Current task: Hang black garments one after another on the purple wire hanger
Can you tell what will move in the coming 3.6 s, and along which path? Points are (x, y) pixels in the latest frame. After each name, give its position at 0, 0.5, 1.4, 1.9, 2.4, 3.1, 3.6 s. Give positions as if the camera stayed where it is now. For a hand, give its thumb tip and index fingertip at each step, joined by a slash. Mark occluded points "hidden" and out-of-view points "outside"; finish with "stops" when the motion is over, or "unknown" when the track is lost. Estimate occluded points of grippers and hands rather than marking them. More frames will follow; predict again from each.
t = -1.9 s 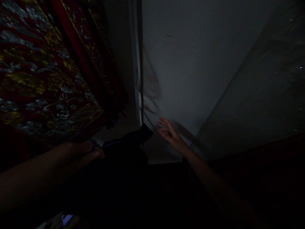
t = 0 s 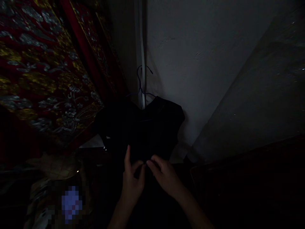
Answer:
black short-sleeved garment: (141, 156) (140, 155) (144, 158) (135, 160) (146, 175) (155, 179) (139, 173)
left hand: (143, 163)/(127, 147) (146, 164)/(135, 148) (145, 129)/(144, 118) (89, 102)/(98, 107) (118, 153)/(122, 153) (149, 167)/(152, 160) (131, 157)/(130, 144)
right hand: (147, 160)/(150, 169) (149, 141)/(151, 149) (155, 110)/(155, 121) (146, 134)/(147, 142) (155, 155)/(157, 163) (168, 143)/(165, 148) unknown

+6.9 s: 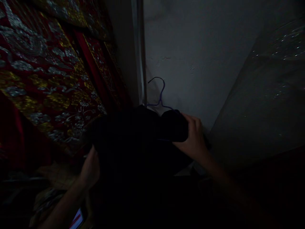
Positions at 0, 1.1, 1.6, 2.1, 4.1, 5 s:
black short-sleeved garment: (136, 162) (138, 166) (134, 165) (135, 166) (141, 188) (145, 184)
purple wire hanger: (159, 119) (147, 113) stops
left hand: (98, 143)/(117, 141) (126, 178)/(125, 174) unknown
right hand: (172, 135)/(180, 113) (147, 170)/(146, 173) (143, 167)/(139, 169) (149, 171)/(149, 182) (151, 163)/(151, 172) (174, 126)/(165, 118)

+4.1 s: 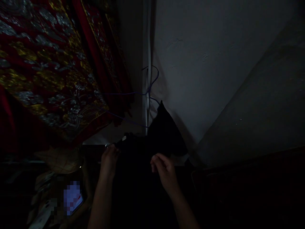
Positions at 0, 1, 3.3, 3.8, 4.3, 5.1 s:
black short-sleeved garment: (141, 178) (146, 175) (158, 169) (144, 177) (127, 187) (152, 161)
purple wire hanger: (145, 107) (145, 107) (150, 109) (136, 125) (114, 151) (148, 106)
left hand: (115, 143)/(114, 145) (126, 163)/(122, 157) (143, 110)/(141, 99) (135, 112)/(139, 103) (116, 154)/(117, 163) (141, 146)/(143, 139)
right hand: (153, 155)/(152, 164) (180, 118)/(170, 110) (194, 139)/(186, 132) unknown

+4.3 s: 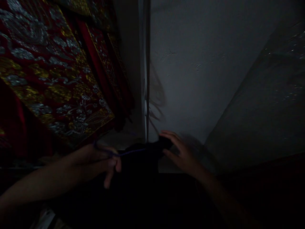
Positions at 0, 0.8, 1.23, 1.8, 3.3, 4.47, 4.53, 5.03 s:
black short-sleeved garment: (124, 191) (150, 166) (146, 163) (143, 167) (143, 165) (145, 170) (143, 170) (137, 177)
purple wire hanger: (112, 156) (144, 113) stops
left hand: (114, 159)/(115, 168) (140, 152)/(142, 144) (141, 170)/(128, 157) (143, 174)/(144, 175) (146, 176)/(148, 175) (147, 115)/(148, 118) (140, 111)/(141, 114) (106, 144)/(111, 147)
right hand: (163, 149)/(160, 139) (193, 116)/(187, 119) (151, 161)/(149, 170) (154, 147)/(155, 155) (148, 168)/(150, 172) (149, 122)/(153, 126) (148, 128)/(151, 132) (149, 160)/(151, 165)

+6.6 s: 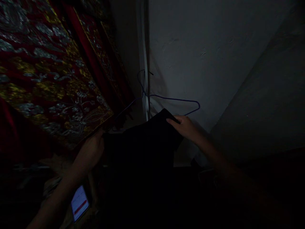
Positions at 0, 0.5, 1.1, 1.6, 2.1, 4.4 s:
black short-sleeved garment: (141, 172) (147, 177) (144, 179) (138, 178) (137, 178) (149, 161)
left hand: (102, 138)/(109, 131) (110, 129)/(117, 126) (98, 134)/(104, 127) (94, 140)/(98, 133) (93, 146)/(94, 139) (117, 107)/(119, 113)
right hand: (166, 120)/(171, 127) (169, 121)/(178, 129) (167, 121)/(174, 128) (167, 121)/(173, 129) (166, 121)/(172, 129) (196, 100)/(186, 104)

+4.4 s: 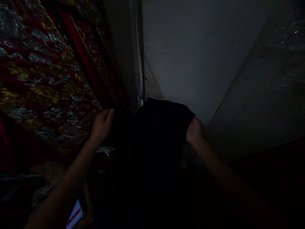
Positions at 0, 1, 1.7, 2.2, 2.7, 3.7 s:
black short-sleeved garment: (145, 162) (122, 187) (143, 160) (139, 164) (136, 163) (148, 163)
purple wire hanger: (141, 111) (114, 139) (147, 105) (144, 110) stops
left hand: (113, 110)/(115, 115) (126, 110)/(137, 124) (118, 148)/(119, 146) (118, 161)/(116, 158) (126, 174)/(128, 172) (149, 168)/(151, 166)
right hand: (189, 103)/(179, 106) (143, 148)/(140, 120) (178, 119)/(179, 96) (169, 141)/(159, 129) (148, 164)/(146, 170) (145, 113)/(145, 120)

